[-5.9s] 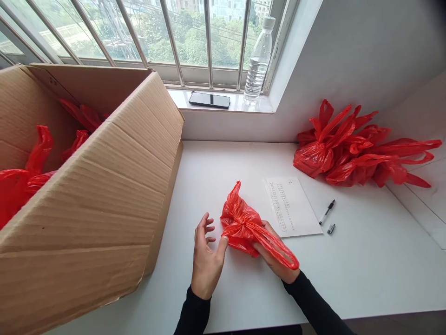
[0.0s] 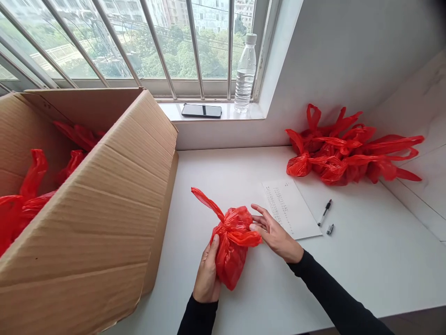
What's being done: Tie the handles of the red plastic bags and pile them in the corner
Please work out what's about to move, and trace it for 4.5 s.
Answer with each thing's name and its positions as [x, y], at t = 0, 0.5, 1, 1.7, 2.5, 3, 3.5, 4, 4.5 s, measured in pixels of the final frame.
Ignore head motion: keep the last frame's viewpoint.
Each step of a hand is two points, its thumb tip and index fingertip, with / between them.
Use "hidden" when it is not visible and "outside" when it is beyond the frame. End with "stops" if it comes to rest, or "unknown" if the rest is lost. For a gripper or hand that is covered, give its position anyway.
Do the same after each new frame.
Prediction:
knotted red plastic bag: [232, 244] [230, 242] [237, 246] [231, 241] [244, 244] [225, 267] [238, 268] [246, 255] [245, 256]
left hand: [220, 233]/[226, 225] [221, 233]/[212, 220] [226, 226]/[231, 225] [211, 221]/[216, 223] [228, 236]/[233, 230] [212, 233]/[232, 242] [228, 239]/[240, 245] [236, 244]/[244, 234] [237, 256]/[240, 234]
right hand: [251, 227]/[250, 205] [242, 249]/[239, 233] [241, 250]/[237, 237] [247, 243]/[247, 225] [254, 239]/[244, 241] [272, 271]/[243, 256] [242, 243]/[237, 244] [248, 231]/[243, 225] [249, 232]/[247, 221]

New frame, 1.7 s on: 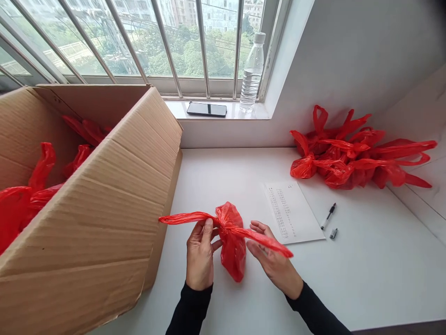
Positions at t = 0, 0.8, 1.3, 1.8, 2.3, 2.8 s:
knotted red plastic bag: [232, 240] [245, 244] [225, 267] [238, 269] [246, 256] [245, 257]
left hand: [213, 220]/[218, 221] [229, 235]/[234, 229] [213, 232]/[233, 241] [229, 238]/[241, 245] [237, 243]/[245, 234] [238, 256]/[241, 234]
right hand: [249, 243]/[249, 225] [255, 239]/[245, 241] [274, 272]/[244, 256] [244, 243]/[237, 244] [249, 231]/[245, 225] [251, 232]/[248, 221]

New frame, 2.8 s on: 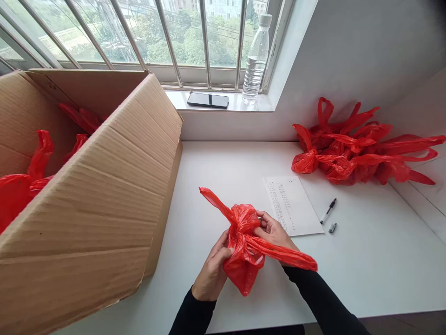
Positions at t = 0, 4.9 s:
knotted red plastic bag: [305, 162] [321, 145]
right hand: [250, 224]/[248, 213] [297, 155]/[300, 151]

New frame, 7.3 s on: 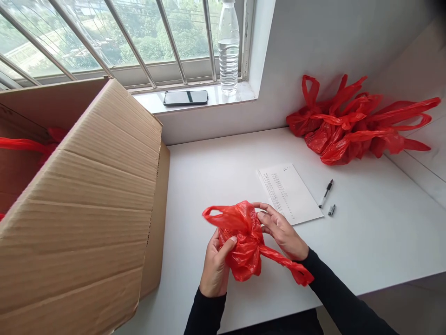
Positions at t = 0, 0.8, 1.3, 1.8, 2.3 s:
knotted red plastic bag: [240, 240] [239, 236] [238, 229] [240, 235] [244, 234]
left hand: [238, 234]/[237, 225] [239, 238]/[231, 216] [236, 234]/[228, 216] [238, 235]/[234, 221] [243, 248]/[239, 228]
right hand: [258, 216]/[249, 209] [256, 221]/[246, 215] [255, 222]/[246, 219] [257, 239]/[249, 234] [257, 228]/[250, 228]

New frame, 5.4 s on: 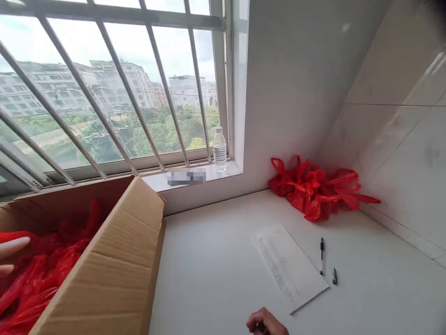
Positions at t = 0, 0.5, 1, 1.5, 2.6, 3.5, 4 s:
knotted red plastic bag: [316, 209] [324, 207] [296, 265] outside outside outside outside

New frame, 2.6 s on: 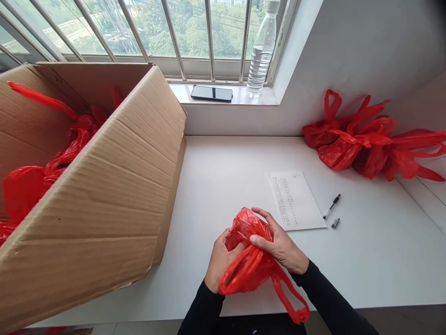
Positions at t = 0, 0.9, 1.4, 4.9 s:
knotted red plastic bag: [249, 249] [250, 239] [246, 231] hidden
left hand: [251, 243]/[247, 230] [248, 244]/[243, 225] [241, 237]/[243, 226] unknown
right hand: [255, 233]/[253, 210] [267, 220]/[261, 205] [258, 230]/[257, 210] [295, 189]/[287, 186]

